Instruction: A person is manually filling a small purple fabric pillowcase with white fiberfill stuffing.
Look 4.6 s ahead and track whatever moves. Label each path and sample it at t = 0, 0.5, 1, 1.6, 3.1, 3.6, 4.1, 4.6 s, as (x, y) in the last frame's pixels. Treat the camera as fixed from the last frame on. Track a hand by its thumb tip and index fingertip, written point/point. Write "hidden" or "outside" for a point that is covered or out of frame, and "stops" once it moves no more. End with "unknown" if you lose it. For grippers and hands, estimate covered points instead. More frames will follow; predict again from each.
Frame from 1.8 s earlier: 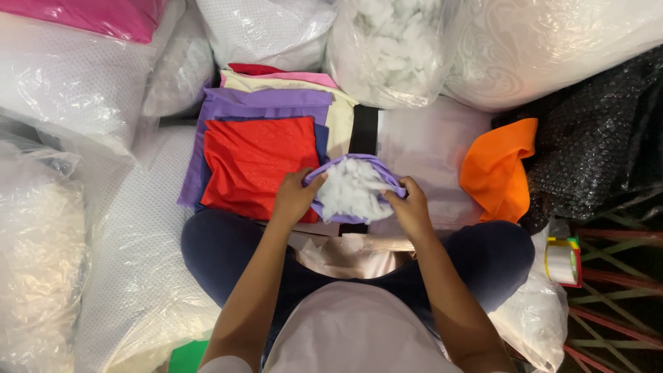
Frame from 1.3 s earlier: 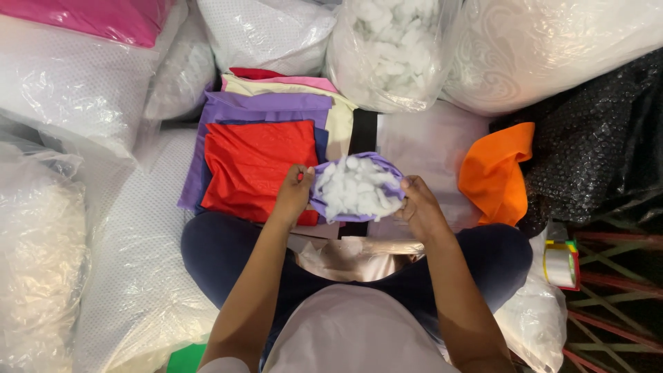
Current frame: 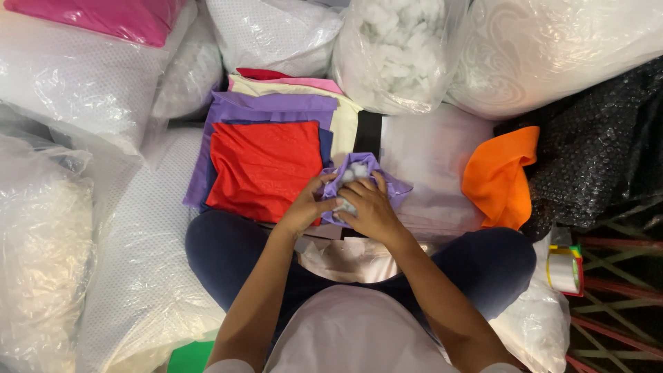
small purple pillowcase: (359, 188) (360, 192) (360, 192) (365, 190) (372, 197) (360, 200) (360, 190) (367, 180)
left hand: (345, 204)/(337, 177) (346, 197)/(334, 175) (332, 186)/(328, 182) (354, 205)/(327, 165) (335, 184)/(333, 179) (322, 179)/(326, 173) (317, 171)/(323, 166) (324, 166)/(336, 167)
right hand: (339, 214)/(338, 193) (397, 188)/(395, 189) (392, 200)/(399, 187) (375, 207)/(403, 176) (407, 183)/(406, 192) (407, 192)/(401, 191) (435, 103)/(440, 92) (361, 64)/(368, 68)

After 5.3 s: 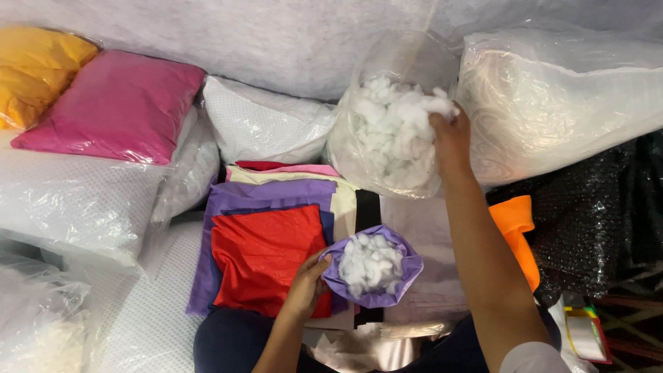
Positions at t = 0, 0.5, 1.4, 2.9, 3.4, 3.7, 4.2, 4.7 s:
small purple pillowcase: (371, 266) (370, 269) (361, 277) (362, 271) (359, 271) (363, 272) stops
clump of white fiberfill: (423, 116) (464, 142) (361, 269) (351, 270) (358, 264) (355, 269) hidden hidden
left hand: (328, 257)/(338, 248) (328, 258)/(330, 251) (319, 256)/(314, 240) (347, 281)/(343, 259) (357, 290)/(336, 263) (335, 264)/(339, 250) (350, 271)/(340, 260) (361, 287)/(319, 241)
right hand: (434, 121)/(436, 96) (495, 142)/(503, 122) (387, 273)/(377, 242) (363, 282)/(359, 258) (381, 271)/(379, 250) (370, 282)/(358, 264) (375, 268)/(384, 260) (393, 274)/(394, 267)

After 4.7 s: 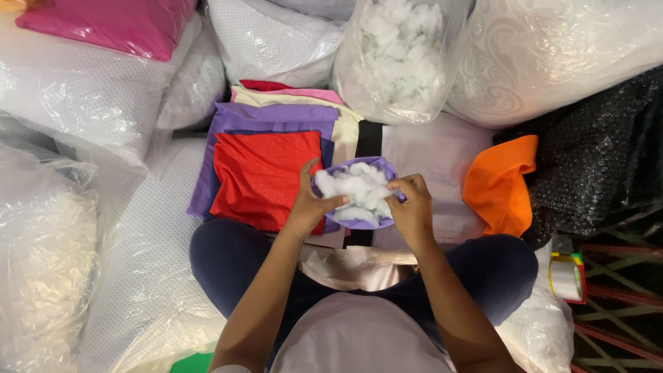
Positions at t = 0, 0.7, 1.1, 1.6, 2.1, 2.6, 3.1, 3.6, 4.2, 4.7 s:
left hand: (352, 201)/(316, 160) (339, 193)/(321, 165) (347, 209)/(334, 177) (324, 179)/(331, 177) (310, 175)/(328, 176) (335, 202)/(330, 186) (331, 195)/(325, 179) (321, 187)/(319, 176) (321, 181)/(321, 170) (325, 191)/(334, 189)
right hand: (386, 200)/(388, 192) (383, 198)/(389, 196) (389, 197)/(395, 200) (348, 221)/(363, 184) (345, 202)/(335, 184) (336, 201)/(327, 177) (393, 201)/(393, 205) (410, 197)/(411, 196) (407, 189)/(399, 197) (407, 197)/(411, 199)

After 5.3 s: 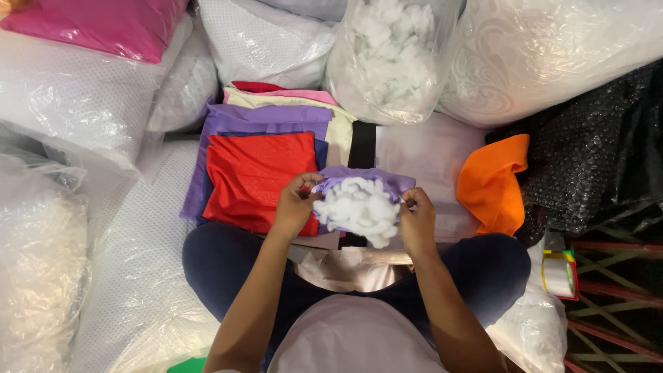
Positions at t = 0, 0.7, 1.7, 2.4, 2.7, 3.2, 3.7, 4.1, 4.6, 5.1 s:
left hand: (323, 195)/(321, 178) (315, 191)/(319, 183) (345, 206)/(336, 173) (359, 216)/(358, 186) (348, 202)/(346, 179) (372, 217)/(379, 187) (355, 208)/(353, 204) (372, 246)/(370, 194) (361, 213)/(380, 185) (327, 193)/(334, 174)
right hand: (402, 206)/(402, 201) (399, 194)/(400, 192) (391, 196)/(400, 186) (394, 198)/(395, 195) (361, 222)/(390, 184) (385, 205)/(391, 184) (389, 200)/(387, 199) (403, 193)/(399, 192) (392, 200)/(389, 200) (411, 195)/(409, 198)

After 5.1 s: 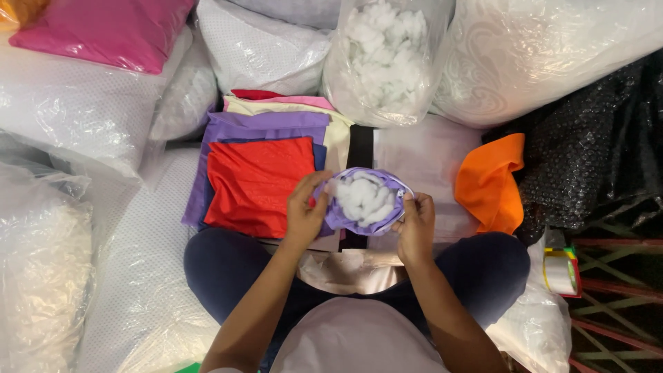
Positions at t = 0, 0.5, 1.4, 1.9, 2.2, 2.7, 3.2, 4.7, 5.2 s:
small purple pillowcase: (363, 202) (363, 200) (360, 197) (360, 198) (360, 195) (367, 188) (363, 184) (348, 193) (348, 194)
clump of white fiberfill: hidden hidden hidden hidden hidden hidden (415, 36) (349, 187) (335, 187)
left hand: (327, 193)/(332, 175) (330, 194)/(333, 193) (318, 179)/(319, 183) (316, 180)/(319, 183) (320, 178)/(321, 179) (326, 176)/(328, 177) (320, 171)/(323, 171) (332, 191)/(316, 177) (322, 181)/(311, 172)
right hand: (410, 194)/(408, 197) (407, 194)/(407, 195) (403, 196)/(406, 199) (406, 192)/(408, 193) (406, 134)/(413, 121) (386, 84)/(398, 59) (430, 43)/(430, 15) (374, 199)/(357, 178) (369, 203)/(340, 193)

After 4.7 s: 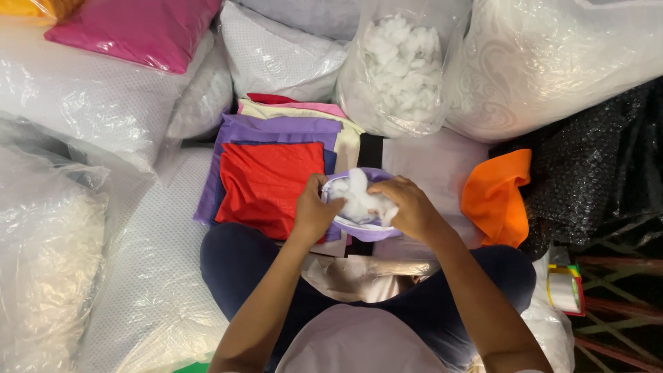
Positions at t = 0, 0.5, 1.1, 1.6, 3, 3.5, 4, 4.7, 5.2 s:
small purple pillowcase: (362, 205) (362, 206) (358, 206) (357, 211) (370, 207) (377, 208) (378, 204) (373, 207) (371, 208)
clump of white fiberfill: (363, 199) (350, 198) (359, 193) (349, 204) hidden hidden hidden hidden hidden
left hand: (346, 202)/(330, 187) (336, 192)/(325, 183) (346, 196)/(317, 183) (329, 187)/(321, 189) (354, 203)/(362, 173) (357, 199)/(344, 171) (339, 203)/(335, 185) (327, 185)/(325, 182) (388, 216)/(392, 184)
right hand: (387, 212)/(371, 190) (382, 216)/(354, 205) (389, 207)/(377, 194) (376, 226)/(362, 214) (413, 219)/(416, 213) (428, 203)/(423, 205) (430, 203)/(437, 190) (429, 195)/(421, 188) (418, 193)/(414, 183)

